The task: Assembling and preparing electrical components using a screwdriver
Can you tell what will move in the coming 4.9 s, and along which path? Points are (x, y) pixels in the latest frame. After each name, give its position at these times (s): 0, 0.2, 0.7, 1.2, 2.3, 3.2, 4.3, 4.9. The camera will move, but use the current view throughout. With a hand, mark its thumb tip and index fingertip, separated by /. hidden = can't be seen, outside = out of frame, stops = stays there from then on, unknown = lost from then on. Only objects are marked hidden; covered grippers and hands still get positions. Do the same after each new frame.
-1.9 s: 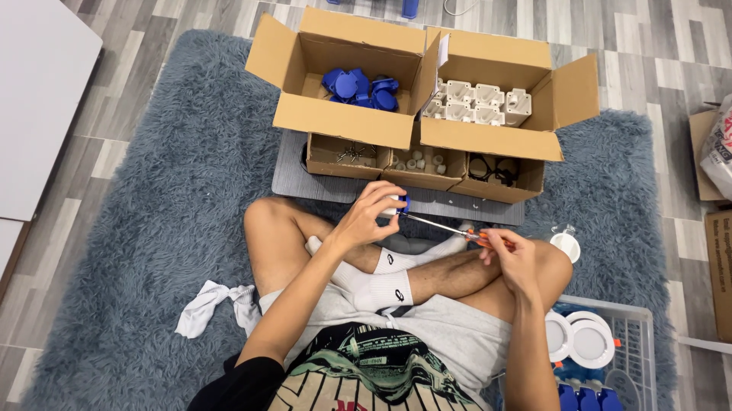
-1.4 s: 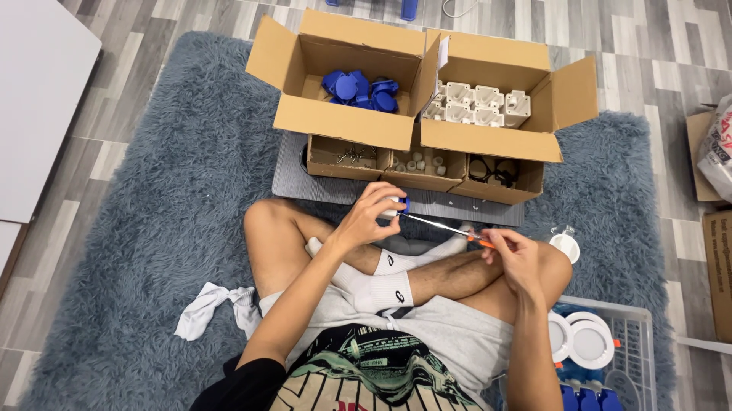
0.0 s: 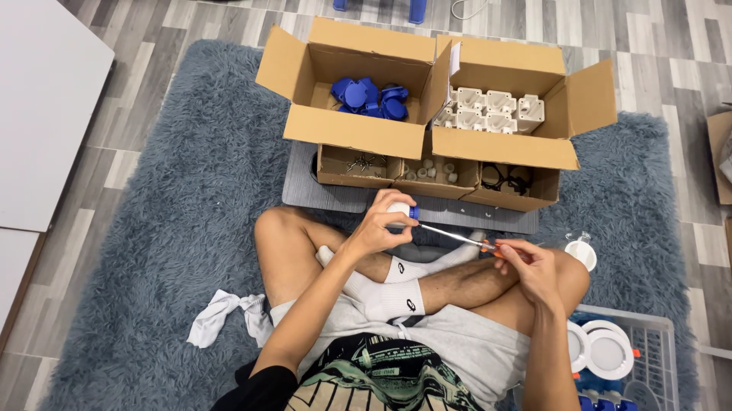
left hand: (410, 226)/(416, 224) (411, 226)/(415, 220) (412, 223)/(414, 220) (419, 220)/(422, 215) (408, 222)/(417, 194) (418, 223)/(416, 219) stops
right hand: (502, 247)/(498, 241) (504, 248)/(501, 241) (504, 252)/(504, 242) (508, 251)/(505, 242) (523, 246)/(517, 235) (518, 244)/(512, 239) (509, 237)/(494, 234) (505, 236)/(493, 235)

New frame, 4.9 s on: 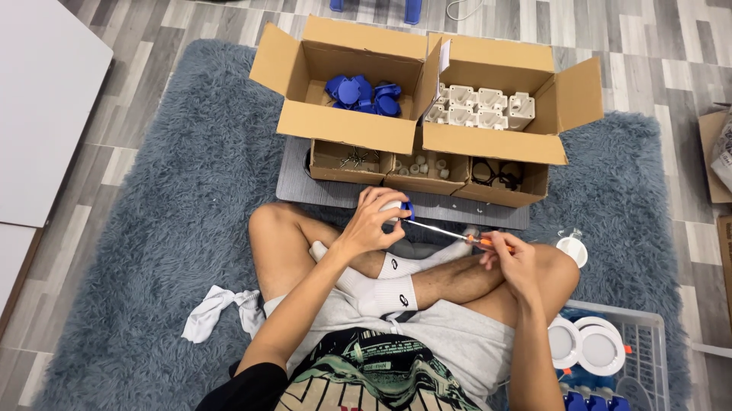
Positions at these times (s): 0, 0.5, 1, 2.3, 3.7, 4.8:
orange-handled screwdriver: (463, 237) (462, 238) (464, 236) (434, 292) (429, 307) (429, 307)
blue socket cover with black core: (407, 211) (407, 211) (406, 211) (406, 208) (395, 204) (384, 240)
white square socket housing: (391, 211) (392, 211) (391, 211) (387, 205) (397, 197) (399, 201)
left hand: (399, 223)/(408, 216) (398, 223)/(406, 216) (399, 222)/(406, 215) (365, 174)/(364, 173) (398, 220)/(408, 203) (399, 255)/(383, 237)
right hand: (495, 233)/(483, 232) (491, 234)/(482, 233) (489, 243)/(489, 236) (447, 290)/(444, 283) (442, 280)/(437, 275) (496, 211)/(487, 207)

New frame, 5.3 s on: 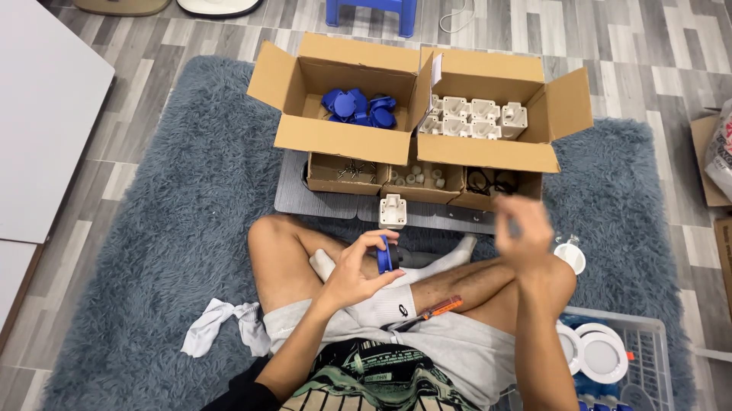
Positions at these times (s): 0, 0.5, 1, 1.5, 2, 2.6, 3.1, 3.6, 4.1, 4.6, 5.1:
orange-handled screwdriver: (426, 315) (420, 317) (434, 308) (447, 280) (438, 280) (437, 279) (433, 285) (421, 287) (419, 287) stops
blue socket cover with black core: (387, 256) (390, 256) (371, 245) (372, 245) (370, 250) (367, 252) (364, 253) (363, 249) (361, 248) (360, 248) (357, 243)
left hand: (401, 274)/(382, 252) (404, 273)/(386, 250) (376, 255)/(371, 232) (359, 239)/(376, 231) (380, 252)/(380, 242) (379, 251)/(378, 245) (379, 250)/(377, 246) (376, 241)/(374, 242) (375, 241)/(373, 244) (373, 239)/(372, 243) (371, 237)/(368, 238)
right hand: (498, 210)/(493, 203) (422, 309)/(423, 296) (453, 319)/(453, 313) (464, 301)/(460, 285) (454, 300)/(453, 283) (452, 298)/(453, 278) (446, 304)/(446, 287) (437, 301)/(427, 299) (433, 303)/(425, 297) (432, 301)/(426, 291) (429, 304)/(427, 289)

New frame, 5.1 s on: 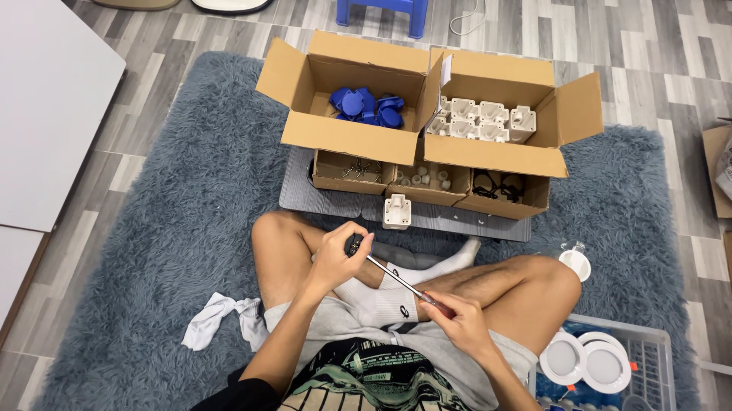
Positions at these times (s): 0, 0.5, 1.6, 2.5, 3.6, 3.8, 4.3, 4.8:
right hand: (427, 309)/(426, 293) (427, 308)/(419, 303) (417, 305)/(411, 297) (422, 302)/(415, 302) (416, 306)/(414, 295) (418, 308)/(417, 294) (423, 311)/(424, 294) (420, 312)/(413, 305)

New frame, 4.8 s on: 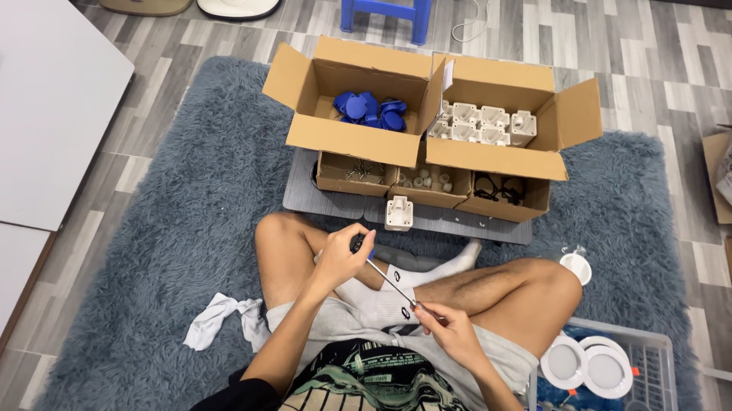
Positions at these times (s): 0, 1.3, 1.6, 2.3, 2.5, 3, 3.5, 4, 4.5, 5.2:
orange-handled screwdriver: (408, 299) (409, 295) (410, 294) (405, 293) (407, 291) (410, 285) (410, 276) (412, 273) (413, 264) (412, 256)
blue socket cover with black core: (360, 245) (361, 246) (362, 248) (357, 248) (348, 242) (357, 248) (363, 254) (369, 258) stops
left hand: (373, 237)/(370, 242) (370, 237)/(368, 245) (371, 239)/(369, 250) (369, 239)/(367, 248) (360, 234)/(356, 236) (372, 262)/(366, 235) (380, 256)/(379, 247) (374, 250)/(382, 245) (367, 245)/(379, 249) (367, 245)/(378, 256)
right hand: (421, 314)/(413, 308) (416, 313)/(417, 300) (421, 312)/(420, 299) (416, 312)/(414, 299) (420, 309)/(420, 296) (413, 295)/(415, 287) (411, 286)/(416, 279) (411, 281)/(417, 272) (412, 275)/(418, 265) (413, 267)/(419, 258)

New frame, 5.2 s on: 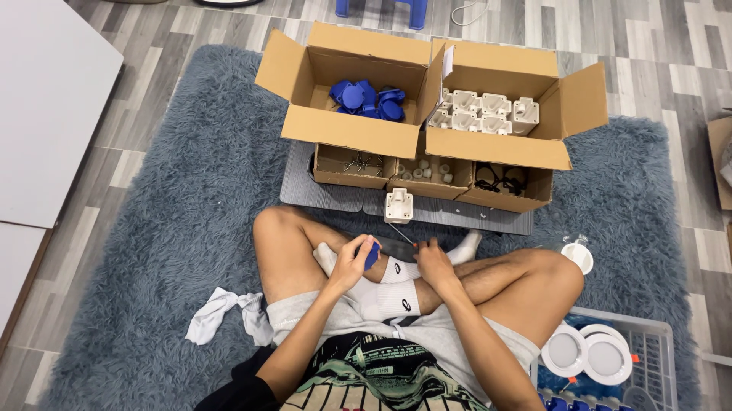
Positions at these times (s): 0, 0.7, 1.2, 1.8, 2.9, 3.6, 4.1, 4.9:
orange-handled screwdriver: (415, 245) (414, 246) (410, 253) (409, 259) (406, 260) (406, 260) (406, 261) (407, 251)
left hand: (370, 237)/(381, 248) (372, 237)/(381, 249) (372, 237)/(381, 248) (372, 236)/(381, 248) (373, 237)/(382, 249) (374, 238)/(383, 250) (374, 239)/(383, 250) (365, 236)/(376, 230)
right hand: (416, 257)/(423, 248) (417, 257)/(422, 245) (409, 262)/(416, 250) (407, 269)/(411, 251) (407, 270)/(408, 252) (405, 269)/(407, 253) (406, 268)/(407, 252) (406, 268)/(401, 255)

